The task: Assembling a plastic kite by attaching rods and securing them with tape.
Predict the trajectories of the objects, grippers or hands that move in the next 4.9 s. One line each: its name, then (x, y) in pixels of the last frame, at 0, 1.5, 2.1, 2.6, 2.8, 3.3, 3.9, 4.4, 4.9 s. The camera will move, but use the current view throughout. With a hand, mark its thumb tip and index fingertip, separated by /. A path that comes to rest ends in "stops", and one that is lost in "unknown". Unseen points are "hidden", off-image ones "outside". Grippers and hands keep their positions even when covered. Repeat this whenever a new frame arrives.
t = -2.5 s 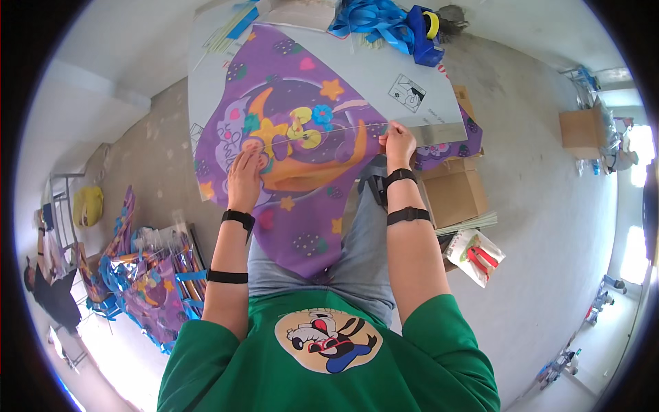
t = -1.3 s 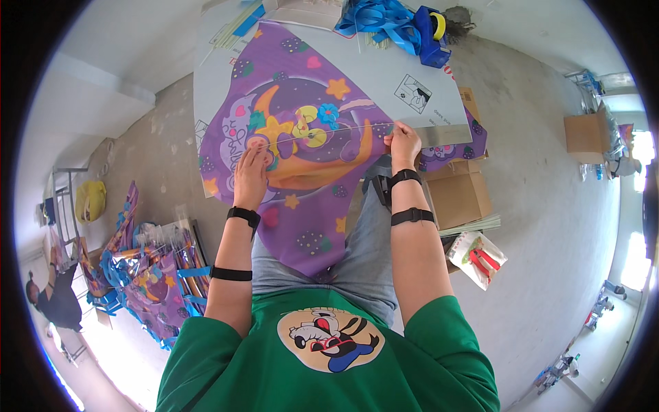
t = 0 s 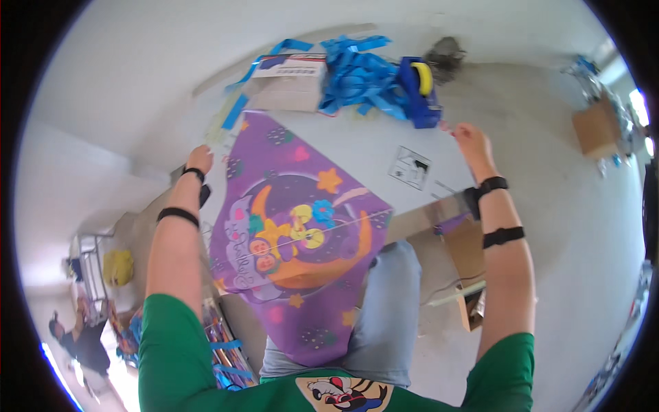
thin pale rod: hidden (258, 157) (444, 224) (453, 217) (454, 222) (453, 220) (453, 224) (405, 216) (209, 145)
strip of clear tape: hidden (441, 128) (457, 226) (451, 218) (451, 220) (450, 217) (449, 224) (450, 229) (446, 213)
left hand: (211, 154)/(208, 151) (258, 195)/(261, 193) (435, 273)/(434, 270) (441, 261)/(440, 256) (442, 261)/(442, 256) (443, 262)/(442, 259) (443, 261)/(441, 257) (393, 269)/(392, 264) (205, 184)/(206, 184)
right hand: (458, 130)/(457, 130) (444, 135)/(448, 140) (467, 265)/(466, 268) (457, 268)/(454, 269) (455, 269)/(451, 271) (452, 274)/(449, 276) (452, 283)/(448, 284) (460, 288)/(458, 288) (457, 291)/(456, 292)

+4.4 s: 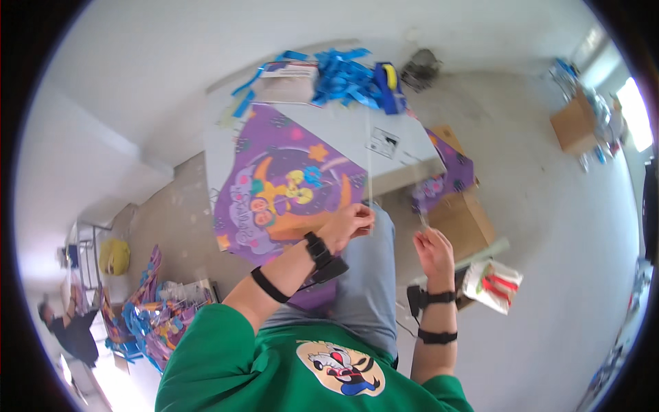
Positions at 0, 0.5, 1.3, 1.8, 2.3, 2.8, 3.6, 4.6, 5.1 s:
thin pale rod: (370, 160) (214, 133) (236, 113) (218, 140) stops
strip of clear tape: (412, 180) (409, 171) (411, 177) (422, 168) (415, 174) (417, 169) (410, 173) (340, 224) (306, 245)
left hand: (367, 216)/(366, 213) (208, 165)/(208, 166) (226, 142)/(223, 137) (358, 151)/(364, 149) (392, 134)/(391, 136) (386, 101)/(388, 105) (389, 104)/(387, 105) (236, 185)/(236, 183) (213, 247)/(213, 246)
right hand: (429, 232)/(428, 232) (428, 237)/(427, 237) (430, 241)/(430, 241) (445, 231)/(444, 233) (439, 245)/(439, 249) (449, 246)/(451, 250) (432, 257)/(434, 259) (443, 268)/(444, 267) (424, 243)/(423, 236)

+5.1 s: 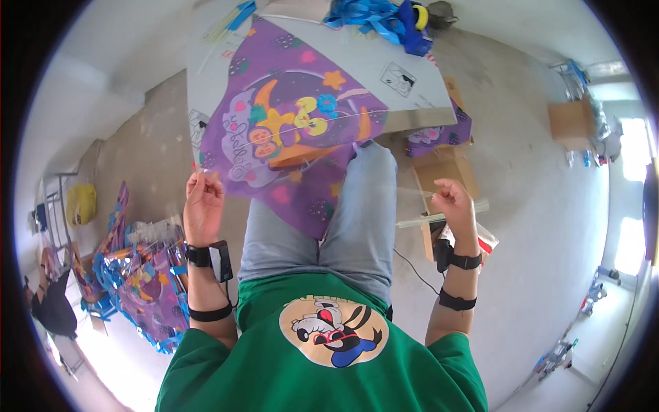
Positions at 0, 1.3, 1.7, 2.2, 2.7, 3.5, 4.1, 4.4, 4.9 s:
strip of clear tape: (319, 180) (321, 132) (311, 128) (310, 127) (305, 128) (318, 164) (322, 174) stops
left hand: (201, 177)/(201, 175) (211, 162)/(210, 159) (207, 161)/(203, 155) (204, 160)/(202, 154) (207, 161)/(207, 156) (216, 151)/(217, 148) (222, 150)/(222, 146) stops
right hand: (438, 197)/(439, 190) (430, 119)/(429, 119) (405, 106)/(403, 108) (400, 105)/(398, 107) (399, 105)/(397, 107) (445, 179)/(443, 179) (442, 203)/(441, 203) stops

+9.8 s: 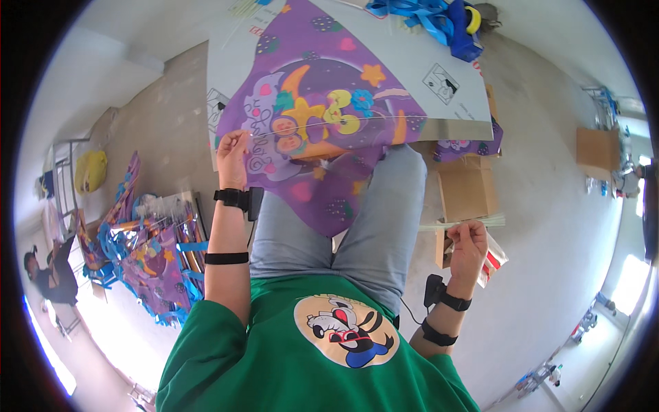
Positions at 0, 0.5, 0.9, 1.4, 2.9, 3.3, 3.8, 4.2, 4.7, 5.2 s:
strip of clear tape: (350, 177) (350, 145) (347, 122) stops
left hand: (244, 135)/(243, 133) (230, 140)/(230, 137) (240, 136)/(238, 133) (246, 136)/(246, 135) stops
right hand: (466, 225)/(465, 225) (477, 152)/(475, 154) (454, 111)/(453, 111) (450, 115)/(452, 110) (441, 113)/(443, 109) stops

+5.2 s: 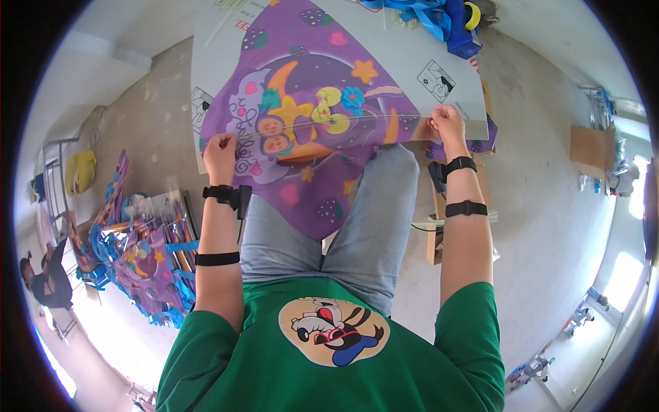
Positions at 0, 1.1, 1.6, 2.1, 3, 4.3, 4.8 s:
purple cartoon kite sheet: (310, 121) (310, 121) (310, 121) (301, 112) (300, 111) (342, 130) (407, 251)
thin pale kite spine rod: (318, 122) (318, 122) (318, 122) (318, 122) (318, 122) (367, 123) (445, 345)
strip of clear tape: (333, 121) (331, 121) (344, 114) (330, 114) (329, 113) (405, 153) (477, 309)
left hand: (232, 137)/(230, 136) (237, 138)/(227, 137) (282, 114)/(283, 105) (385, 137)/(398, 112) (388, 139)/(399, 113) (479, 38)/(458, 74) (581, 243)/(514, 151)

